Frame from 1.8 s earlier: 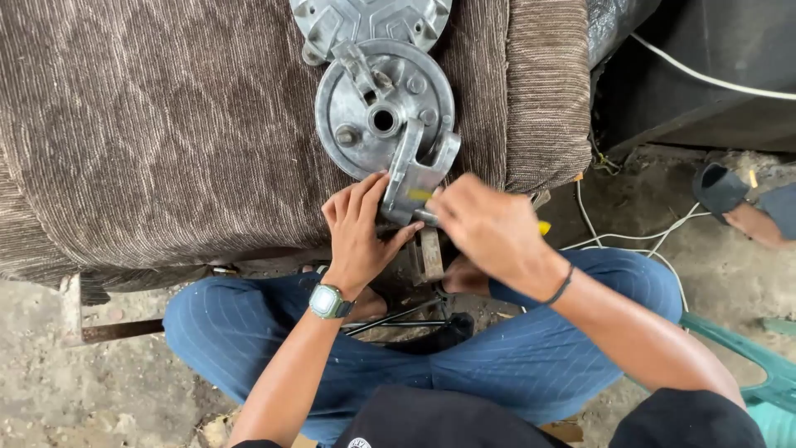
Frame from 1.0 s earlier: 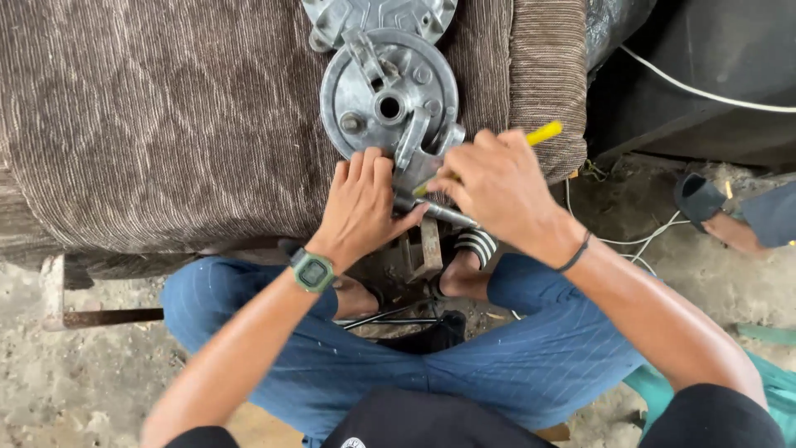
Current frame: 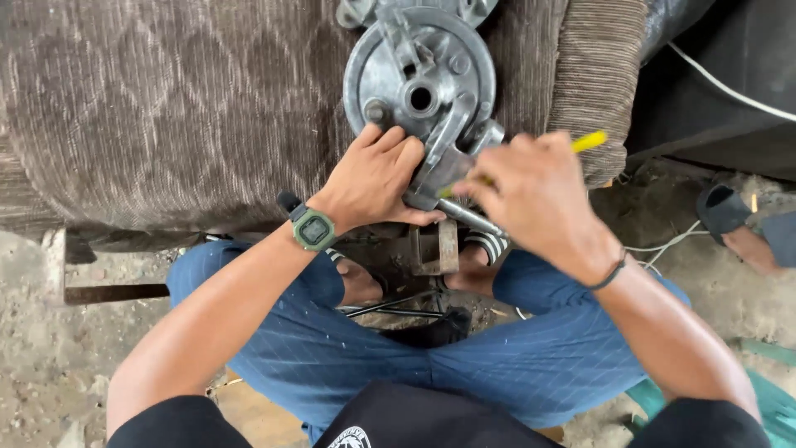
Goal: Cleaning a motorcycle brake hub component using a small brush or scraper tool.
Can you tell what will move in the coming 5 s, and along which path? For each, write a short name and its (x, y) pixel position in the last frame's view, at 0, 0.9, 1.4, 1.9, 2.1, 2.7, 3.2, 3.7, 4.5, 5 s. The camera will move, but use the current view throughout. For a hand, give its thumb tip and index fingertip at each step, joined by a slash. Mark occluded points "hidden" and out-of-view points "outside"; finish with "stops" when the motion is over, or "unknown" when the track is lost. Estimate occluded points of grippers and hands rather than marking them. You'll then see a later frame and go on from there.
yellow-handled scraper tool: (522, 165) (555, 150) (515, 189) (514, 193) (500, 209) (531, 190) (522, 196) (515, 204) (500, 211) (503, 207)
left hand: (448, 216)/(411, 157) (446, 205)/(403, 168) (443, 208)/(399, 171) (443, 205)/(398, 172) stops
right hand: (457, 192)/(479, 179) (478, 161)/(511, 155) (456, 179)/(477, 181) (453, 178)/(471, 184) (443, 194)/(462, 198) (472, 169)/(493, 175) (464, 176)/(488, 184) (463, 187)/(484, 193) (445, 204)/(459, 205) (445, 198)/(462, 200)

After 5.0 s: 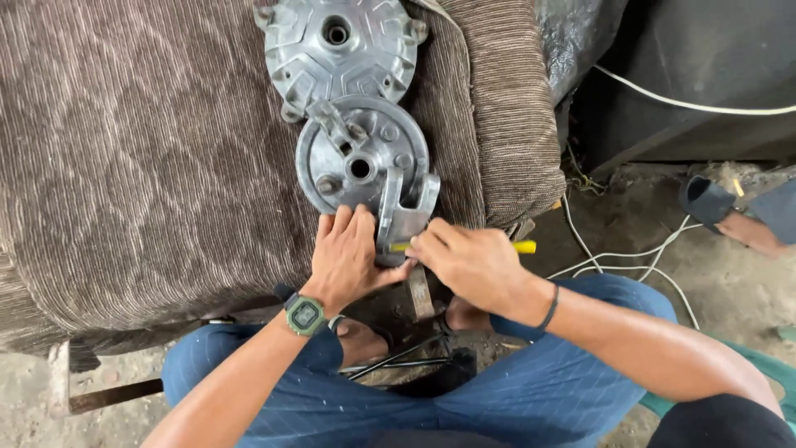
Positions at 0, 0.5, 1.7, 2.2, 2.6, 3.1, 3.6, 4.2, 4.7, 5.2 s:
yellow-handled scraper tool: (463, 248) (468, 247) (486, 224) (479, 233) (484, 232) (488, 226) (482, 223) (502, 190) (482, 222) (459, 245)
right hand: (409, 249)/(426, 248) (415, 249)/(435, 248) (433, 215)/(452, 217) (421, 234)/(440, 237) (434, 219)/(455, 227) (431, 222)/(452, 219) (426, 237)/(450, 234) (448, 192)/(473, 195) (430, 229)/(451, 228) (407, 252)/(429, 245)

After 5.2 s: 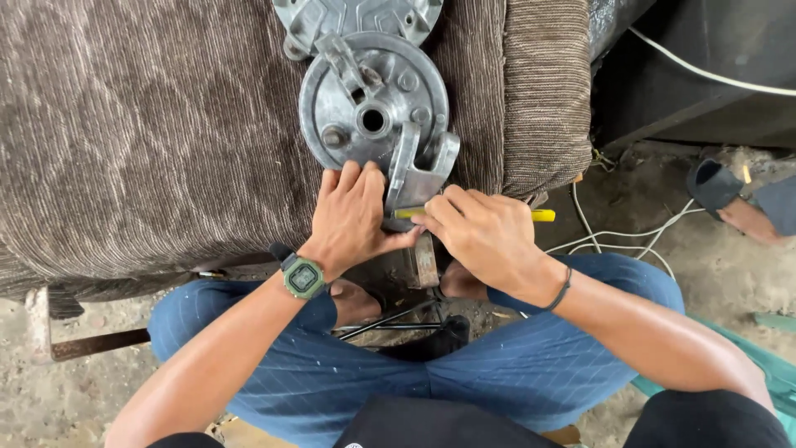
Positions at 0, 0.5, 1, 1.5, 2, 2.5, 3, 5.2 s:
yellow-handled scraper tool: (475, 214) (480, 205) (487, 197) (495, 197) (505, 192) (491, 210) (483, 225) (490, 207)
left hand: (424, 224)/(378, 193) (424, 225)/(378, 194) (425, 228)/(379, 194) (424, 228)/(383, 190) (424, 228)/(382, 191) (425, 226)/(383, 187) (430, 225)/(392, 143) unknown
right hand: (419, 218)/(442, 212) (420, 203)/(448, 207) (435, 203)/(455, 199) (440, 189)/(468, 188) (449, 185)/(472, 182) (439, 203)/(460, 207) (431, 220)/(451, 215) (439, 199)/(458, 196)

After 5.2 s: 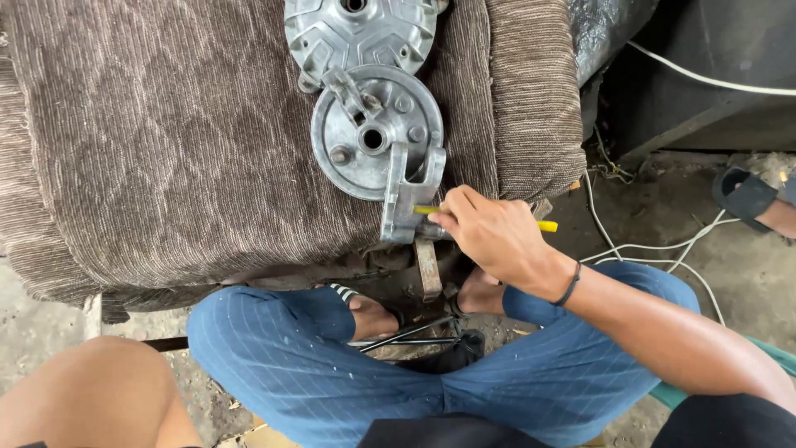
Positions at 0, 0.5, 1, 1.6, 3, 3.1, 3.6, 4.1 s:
yellow-handled scraper tool: (485, 218) (491, 212) (501, 214) (483, 226) (481, 236) (493, 218) (489, 214) (482, 215)
right hand: (436, 212)/(455, 209) (441, 209)/(461, 204) (448, 208)/(467, 207) (445, 205)/(464, 203) (441, 224)/(456, 226) (444, 213)/(460, 211) (436, 212)/(456, 206) (429, 209)/(449, 203)

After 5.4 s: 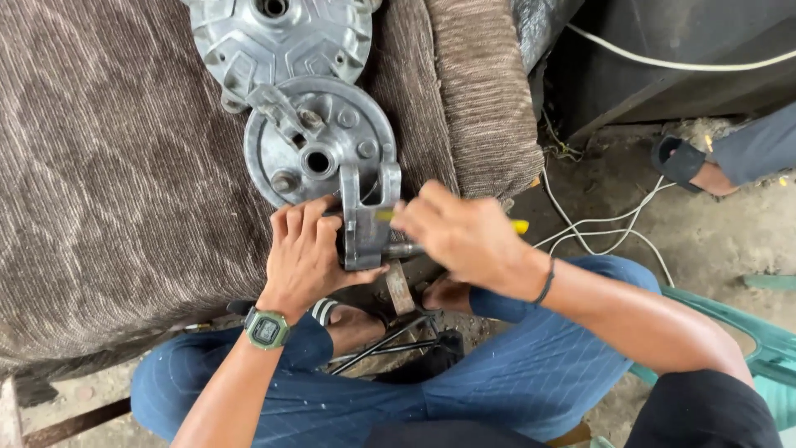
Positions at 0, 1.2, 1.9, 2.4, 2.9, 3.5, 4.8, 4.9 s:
yellow-handled scraper tool: (451, 220) (443, 234) (451, 221) (440, 238) (434, 251) (434, 241) (431, 245) (442, 214)
right hand: (399, 218)/(411, 213) (396, 235)/(397, 227) (400, 219)/(406, 209) (395, 232)/(397, 227) (390, 239)/(392, 230) (391, 230)/(392, 222) (381, 238)/(388, 232) (384, 219)/(397, 211)

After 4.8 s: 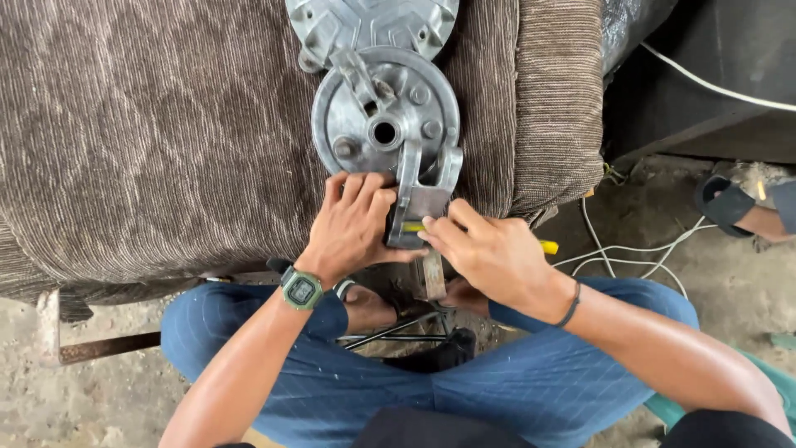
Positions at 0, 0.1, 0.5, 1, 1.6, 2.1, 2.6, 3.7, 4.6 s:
yellow-handled scraper tool: (480, 238) (499, 208) (485, 234) (503, 220) (509, 211) (526, 196) (519, 195) (485, 195) (476, 219)
right hand: (431, 222)/(438, 217) (439, 203)/(453, 197) (435, 218)/(446, 215) (449, 210)/(455, 206) (460, 193)/(474, 193) (468, 184)/(483, 188) (462, 179)/(482, 185) (453, 173)/(474, 183) (446, 188)/(467, 196)

